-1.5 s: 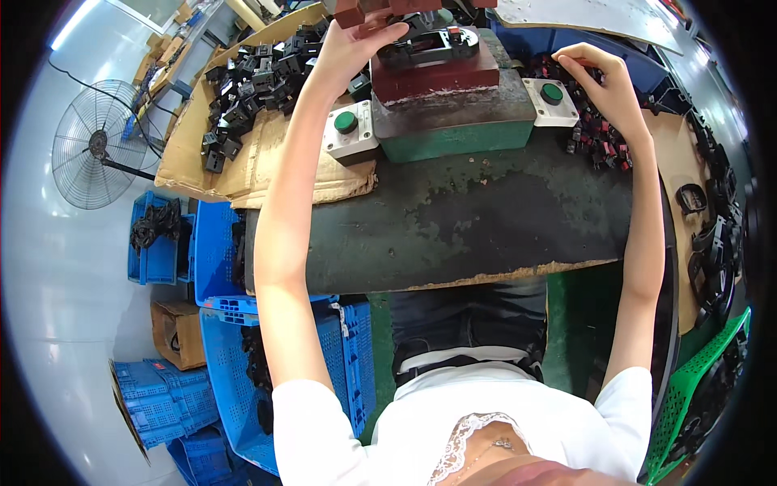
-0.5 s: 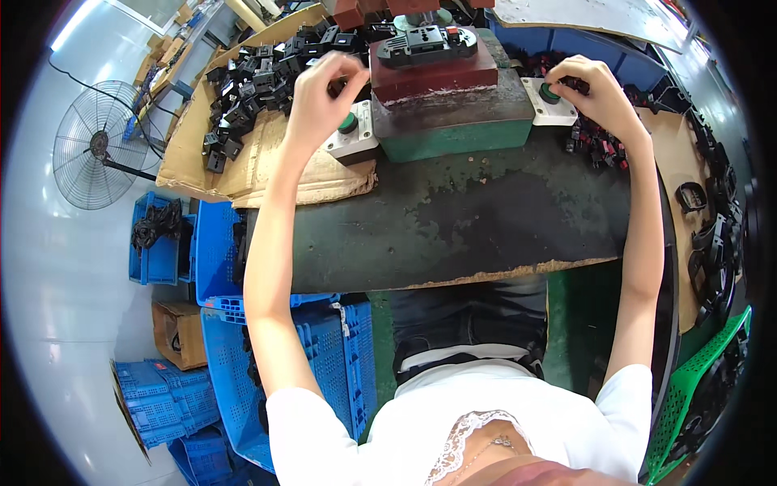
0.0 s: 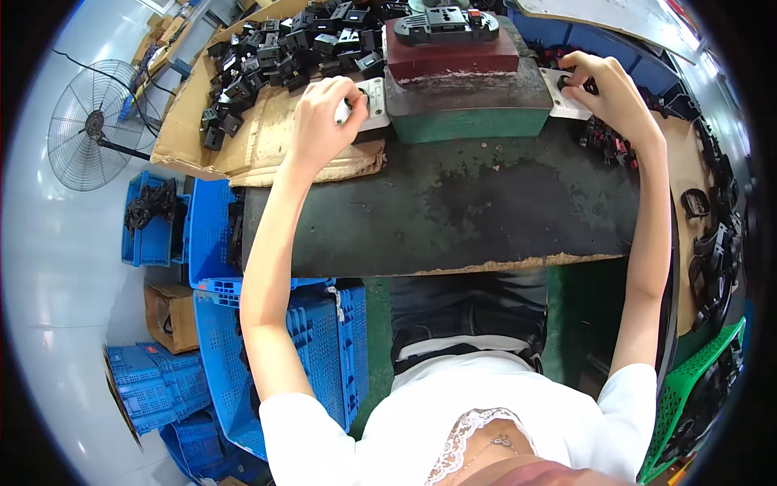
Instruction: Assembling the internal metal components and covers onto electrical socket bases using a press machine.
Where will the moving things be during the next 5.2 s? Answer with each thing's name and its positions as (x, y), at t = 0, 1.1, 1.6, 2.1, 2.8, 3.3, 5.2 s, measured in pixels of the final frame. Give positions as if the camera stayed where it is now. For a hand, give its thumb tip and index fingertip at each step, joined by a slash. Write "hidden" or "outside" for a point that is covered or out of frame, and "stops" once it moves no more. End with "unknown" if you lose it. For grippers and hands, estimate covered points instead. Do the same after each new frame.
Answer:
black oval socket cover with red switch: (446, 27) (447, 28) (423, 40) (377, 75) (289, 156) (226, 195) (294, 147)
black oval socket cover: hidden hidden hidden hidden hidden (701, 73) (529, 10)
left hand: (363, 100)/(352, 101) (430, 45)/(402, 6) (413, 65)/(405, 13) (372, 117)/(346, 50) (290, 185)/(247, 138) (237, 216)/(192, 189) (300, 189)/(265, 148)
right hand: (573, 86)/(564, 61) (569, 85)/(570, 68) (672, 121)/(679, 118) (689, 138)/(693, 129) (715, 159)/(719, 151) unknown

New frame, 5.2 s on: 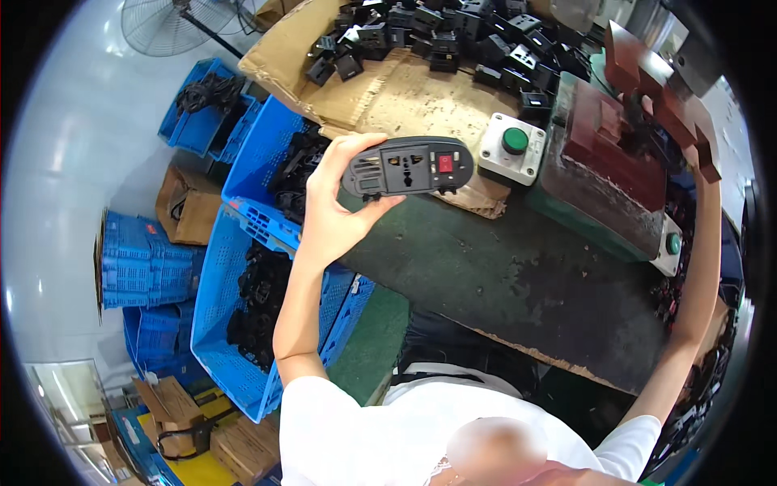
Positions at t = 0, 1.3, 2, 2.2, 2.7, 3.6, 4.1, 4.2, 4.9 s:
black oval socket cover: (653, 131) (581, 127) (588, 121) stops
black square socket insert: hidden hidden (476, 40) (470, 32) (509, 44) (578, 106) (594, 115) (593, 114) (599, 122)
small red rocker switch: hidden hidden hidden hidden hidden hidden (660, 206) (660, 192) (614, 129)
left hand: (387, 204)/(370, 148) (471, 68)/(497, 53) (474, 43)/(471, 12) (456, 22)/(464, 20) (489, 41)/(498, 44) (566, 111)/(568, 76) (585, 130)/(588, 95) (585, 128)/(587, 94) (532, 124)/(546, 104)
right hand: (641, 101)/(636, 81) (583, 96)/(576, 88) (619, 158)/(614, 118) (603, 142)/(608, 99) (602, 141)/(606, 98) (676, 229)/(679, 220) (665, 211)/(674, 204) (663, 203)/(671, 194) (624, 139)/(626, 127)

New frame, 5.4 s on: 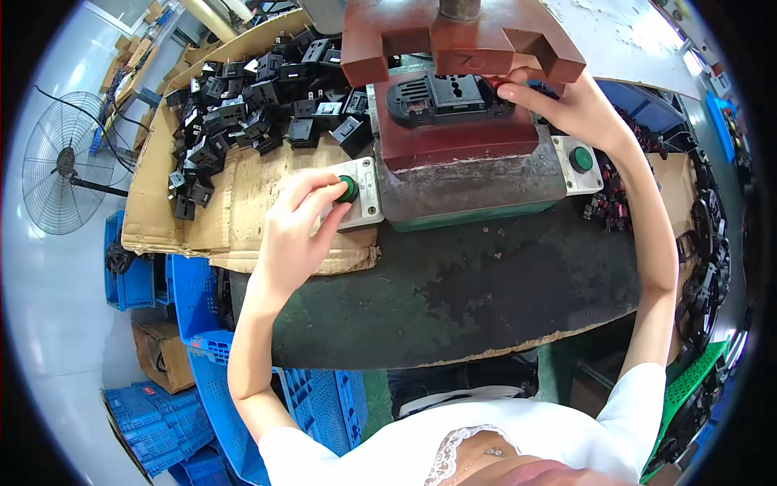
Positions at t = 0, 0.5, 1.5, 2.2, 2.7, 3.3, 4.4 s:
small red rocker switch: (499, 84) (493, 82) (501, 83) (505, 83) (501, 84) (496, 89) (478, 86)
left hand: (340, 207)/(342, 189) (341, 209)/(341, 194) (337, 212)/(343, 193) (337, 212)/(342, 198) (336, 213)/(343, 200) (347, 217)/(346, 199) (427, 124)/(401, 63)
right hand: (503, 95)/(505, 84) (495, 97)/(488, 67) (499, 91)/(525, 94) (505, 97)/(512, 84) (514, 93)/(520, 78) (596, 176)/(592, 145) (672, 122)/(665, 114)

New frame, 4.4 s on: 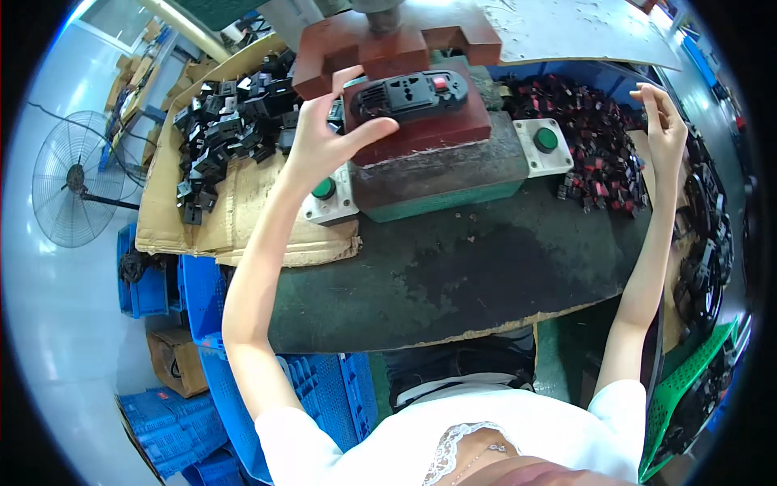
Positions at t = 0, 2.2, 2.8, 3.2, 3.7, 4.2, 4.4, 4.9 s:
black oval socket cover: (409, 96) (241, 306) (209, 309) hidden hidden hidden hidden hidden
black oval socket cover: hidden (440, 135) (373, 130) (374, 99) (389, 92) (397, 92) (403, 94) (405, 89)
black square socket insert: (409, 92) (226, 326) hidden hidden hidden hidden hidden hidden
black square socket insert: hidden hidden hidden hidden (211, 153) (205, 138) (220, 122) (323, 105)
small red rocker switch: (439, 84) (251, 283) hidden hidden hidden hidden hidden hidden
left hand: (385, 124)/(360, 74) (253, 325)/(213, 308) (209, 320)/(184, 310) (220, 263)/(215, 256) (221, 164)/(207, 141) (194, 130)/(194, 128) (202, 121)/(212, 106) (348, 116)/(333, 72)
right hand: (642, 91)/(634, 84) (447, 132)/(474, 125) (371, 136)/(375, 122) (375, 96)/(354, 64) (385, 98)/(372, 63) (400, 111)/(381, 68) (410, 112)/(389, 68) (563, 89)/(547, 77)

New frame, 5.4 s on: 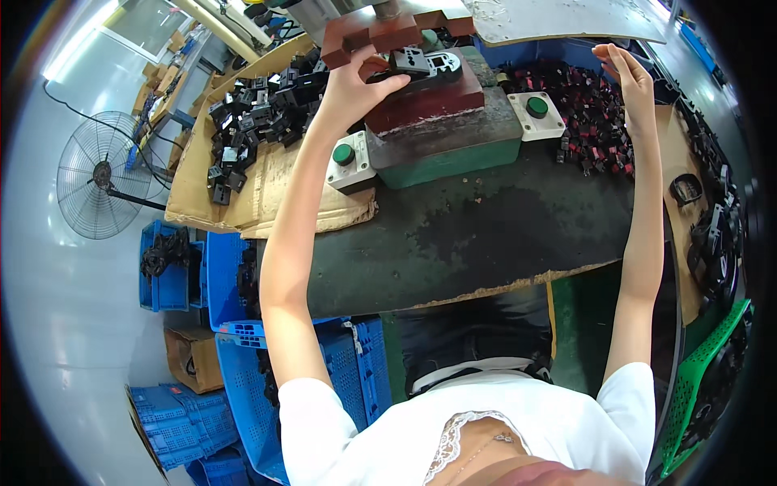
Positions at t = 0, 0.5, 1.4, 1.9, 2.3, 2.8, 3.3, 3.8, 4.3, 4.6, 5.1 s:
small red rocker switch: hidden hidden hidden (562, 61) (554, 60) (521, 45) (447, 49) (445, 54) (443, 54) (441, 61) (441, 61)
left hand: (406, 78)/(390, 58) (410, 79)/(398, 52) (414, 81)/(414, 60) (348, 116)/(348, 99) (350, 147)/(351, 135) (357, 160)/(355, 149) (363, 158)/(360, 154) (362, 160)/(360, 153) (356, 158)/(347, 151) (357, 162)/(349, 153) (357, 159)/(348, 158)
right hand: (611, 48)/(596, 47) (582, 66)/(578, 62) (544, 94)/(533, 79) (564, 60)/(550, 50) (562, 67)/(540, 47) (540, 43)/(521, 34) (458, 56)/(456, 44) (460, 56)/(451, 47) (457, 59)/(450, 50) (540, 99)/(534, 92) (551, 117)/(545, 101)

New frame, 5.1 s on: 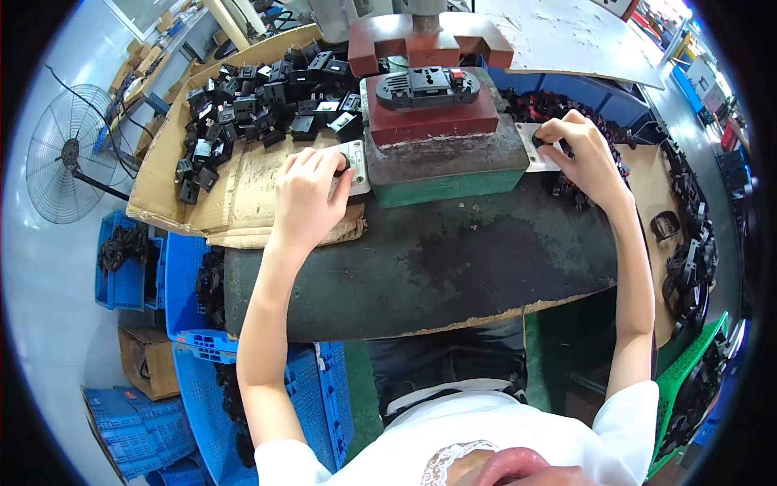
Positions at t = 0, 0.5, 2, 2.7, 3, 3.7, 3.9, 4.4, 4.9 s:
black oval socket cover: (427, 87) (427, 87) (352, 169) (297, 183) (265, 209) (198, 278) (183, 288) hidden hidden
black oval socket cover: (664, 225) (664, 225) (659, 223) (527, 137) (427, 90) (420, 80) (427, 86) stops
black square socket insert: (429, 81) (429, 81) (345, 174) (298, 182) (268, 208) (196, 279) (180, 290) hidden hidden
small red rocker switch: (458, 77) (458, 77) (379, 164) (311, 155) (279, 189) (198, 262) (183, 275) hidden hidden
left hand: (348, 172)/(339, 170) (339, 156)/(332, 155) (342, 193)/(334, 143) (320, 206)/(277, 165) (293, 229)/(228, 177) (222, 287)/(157, 260) (204, 298)/(143, 276) (216, 179)/(207, 169) (206, 164)/(192, 152)
right hand: (550, 151)/(547, 135) (545, 153)/(545, 139) (665, 231)/(656, 211) (552, 165)/(578, 149) (467, 108)/(449, 73) (459, 100)/(432, 58) (476, 97)/(457, 55) (542, 110)/(531, 90) (578, 96)/(574, 87)

